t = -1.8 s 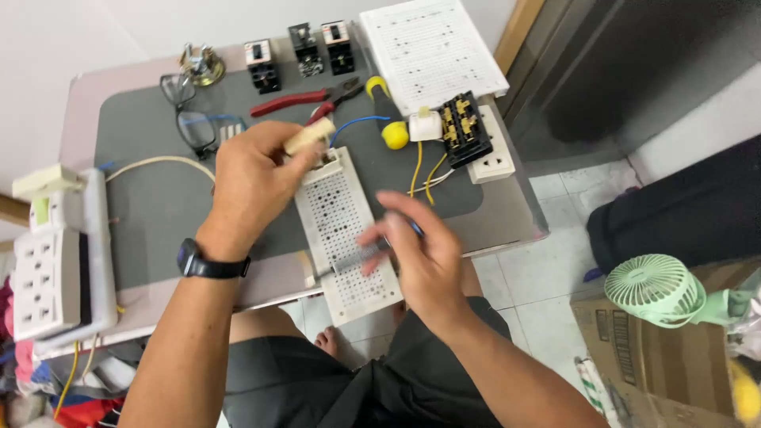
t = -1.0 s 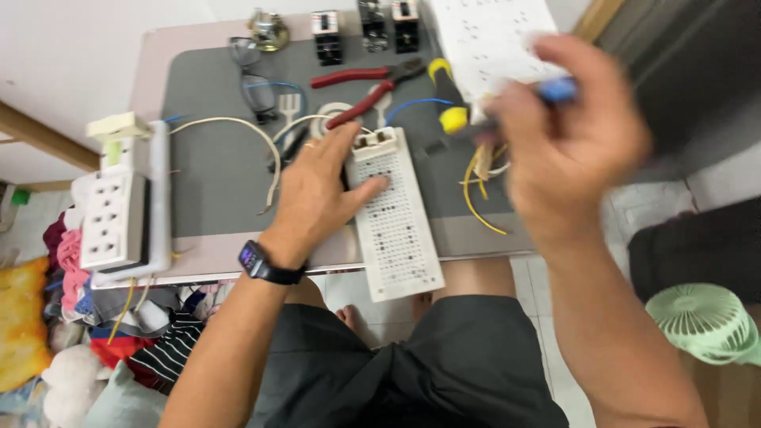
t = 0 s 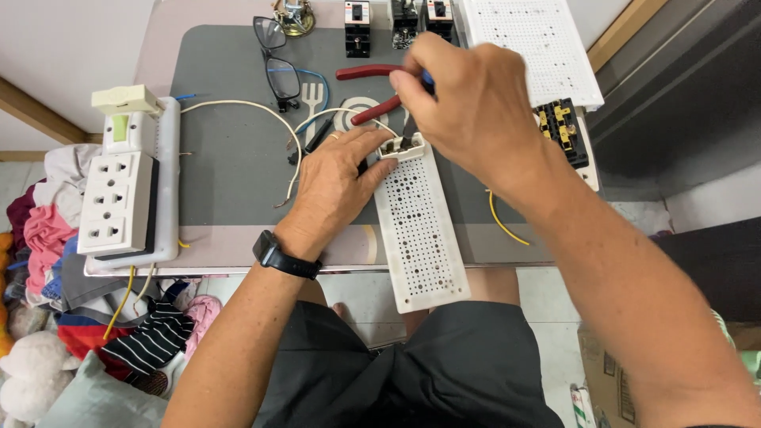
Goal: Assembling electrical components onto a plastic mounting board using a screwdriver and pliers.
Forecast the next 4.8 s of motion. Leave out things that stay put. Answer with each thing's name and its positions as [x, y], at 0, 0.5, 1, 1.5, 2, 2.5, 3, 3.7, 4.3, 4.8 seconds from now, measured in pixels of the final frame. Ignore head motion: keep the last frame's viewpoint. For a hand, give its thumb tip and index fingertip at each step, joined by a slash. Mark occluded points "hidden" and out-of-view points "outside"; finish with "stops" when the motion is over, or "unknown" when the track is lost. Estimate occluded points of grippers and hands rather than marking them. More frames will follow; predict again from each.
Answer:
right hand: [402, 70]/[421, 79] [396, 83]/[400, 88] [427, 91]/[390, 65] [381, 90]/[414, 97] [415, 101]/[364, 74] [375, 86]/[397, 80] [411, 94]/[362, 70] [419, 102]/[367, 68] [399, 80]/[391, 88] [411, 100]/[370, 65]

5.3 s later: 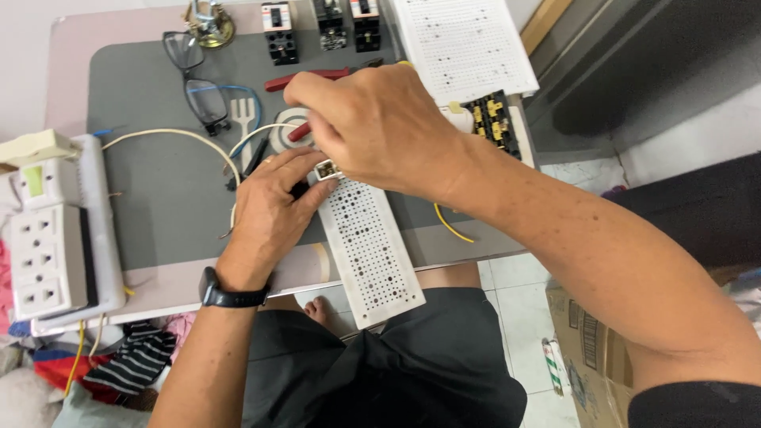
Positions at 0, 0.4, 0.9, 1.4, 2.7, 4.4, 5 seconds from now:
black screwdriver with blue cap: hidden [335, 130] [337, 140] [332, 136] [407, 168] [356, 221] [387, 232]
narrow white perforated mounting board: [369, 244] [369, 244] [369, 244] [369, 244] [369, 244] [362, 223] [370, 247]
white fuse holder with blue and white wires: [332, 169] [332, 168] [341, 162] [336, 165] [339, 149] hidden [475, 114]
left hand: [333, 182]/[328, 153] [332, 180]/[327, 154] [332, 179]/[325, 151] [332, 180]/[326, 149] [340, 167]/[337, 140] outside [467, 154]/[469, 155]
right hand: [327, 108]/[308, 105] [341, 124]/[286, 98] [324, 112]/[308, 105] [304, 144]/[283, 94] [390, 169]/[384, 150] [380, 247]/[362, 215] [389, 243]/[374, 239]

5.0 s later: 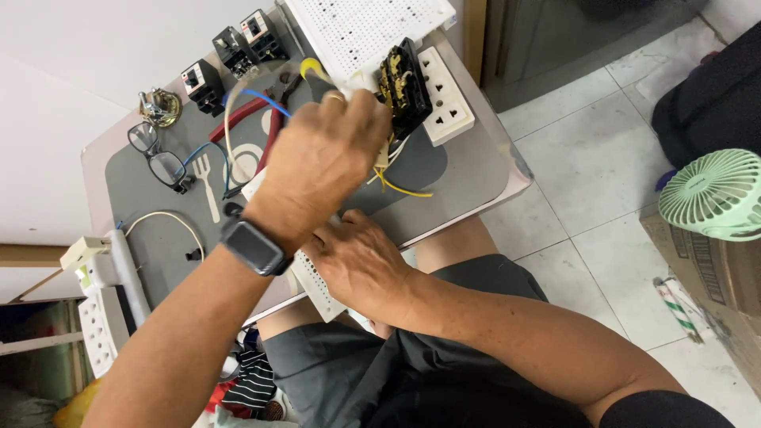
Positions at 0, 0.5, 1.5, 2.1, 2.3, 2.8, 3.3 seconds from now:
black screwdriver with blue cap: [319, 235] [292, 234] [293, 236] [300, 228] [336, 207] [335, 190] [320, 214]
narrow white perforated mounting board: [304, 256] [299, 235] [302, 240] [298, 238] [297, 241] [273, 236] [197, 161]
white fuse holder with blue and white wires: [359, 86] [362, 79] [369, 66] [368, 58] stops
left hand: [364, 130]/[367, 130] [155, 19]/[145, 60] [354, 74]/[347, 90] [206, 202]/[216, 193] [305, 234]/[248, 208] [329, 258]/[275, 218] [222, 176]/[187, 111]
right hand: [321, 246]/[310, 246] [333, 252]/[295, 229] [329, 242]/[297, 229] [319, 241]/[295, 224] [346, 218]/[332, 190] [349, 210]/[340, 178] [335, 226]/[316, 204]

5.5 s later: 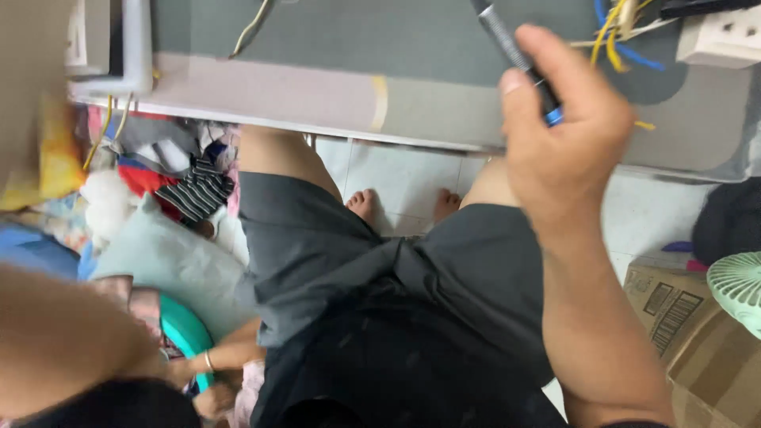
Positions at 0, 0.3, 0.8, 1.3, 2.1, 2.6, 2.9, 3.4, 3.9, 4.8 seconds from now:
black screwdriver with blue cap: [514, 53] [525, 72] [502, 44] [521, 41] [528, 70] outside [556, 21] outside outside [291, 14]
narrow white perforated mounting board: hidden [276, 277] [405, 218] [397, 192] [377, 177] stops
board with white socket and green switch: [105, 42] [105, 42] [105, 42] [105, 42] outside [381, 27] [399, 21] [390, 14] [371, 1] outside
left hand: [162, 229]/[225, 99] [253, 314]/[293, 252] [480, 106]/[461, 109] [438, 249]/[432, 208] [2, 20]/outside [405, 94]/[353, 46] [432, 139]/[369, 9] [412, 144]/[378, 12] [411, 142]/[375, 7] [401, 144]/[369, 14]
right hand: [515, 76]/[526, 32] [524, 90]/[526, 46] [510, 79]/[518, 40] [526, 73]/[543, 32] [544, 99]/[553, 84] outside unknown

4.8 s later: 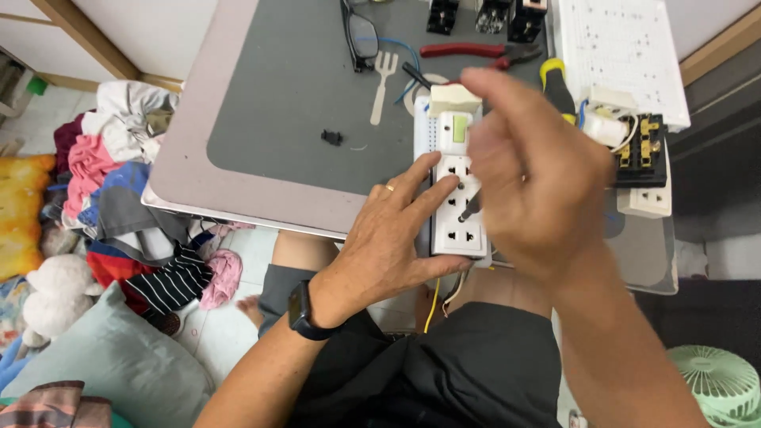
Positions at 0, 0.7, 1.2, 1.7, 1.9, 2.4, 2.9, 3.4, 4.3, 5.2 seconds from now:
black screwdriver with blue cap: [476, 203] [508, 204] [478, 218] [500, 196] [501, 187] [498, 188] [514, 163] [508, 152] [491, 149] [482, 153]
left hand: [466, 262]/[455, 179] [434, 61]/[426, 66] [468, 283]/[454, 178] [471, 269]/[464, 164] [474, 267]/[461, 157] [473, 266]/[456, 151] [470, 267]/[456, 153] [469, 266]/[457, 152] [473, 267]/[455, 148] [473, 260]/[457, 145]
right hand: [485, 126]/[475, 81] [500, 185]/[470, 153] [496, 202]/[450, 186] [489, 158]/[480, 156] [488, 174]/[464, 147] [511, 177]/[463, 135] [513, 145]/[486, 114] [500, 123]/[499, 120] [505, 125]/[467, 105] [445, 136]/[472, 158]

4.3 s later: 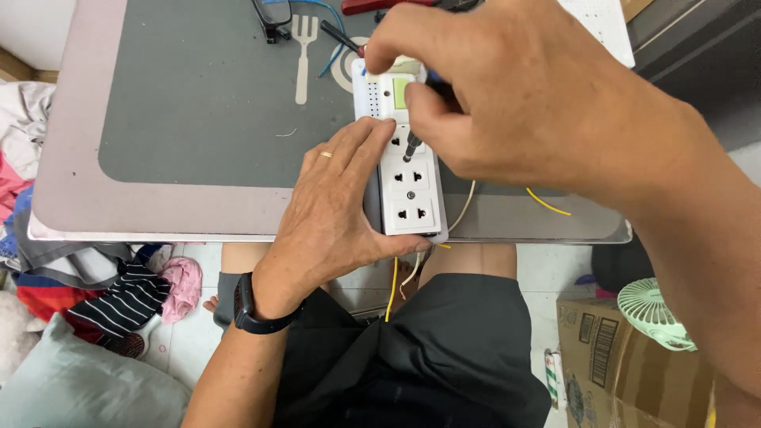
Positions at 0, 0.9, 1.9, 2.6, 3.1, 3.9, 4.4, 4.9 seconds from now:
black screwdriver with blue cap: [423, 119] [416, 124] [445, 111] [433, 129] [432, 110] [443, 106] [425, 123] [436, 120]
right hand: [435, 89]/[388, 68] [372, 107]/[405, 131] [437, 77]/[412, 54] [439, 97]/[403, 78] [395, 102]/[404, 60] [435, 69]/[422, 49] [433, 96]/[386, 58] [417, 71]/[416, 57]

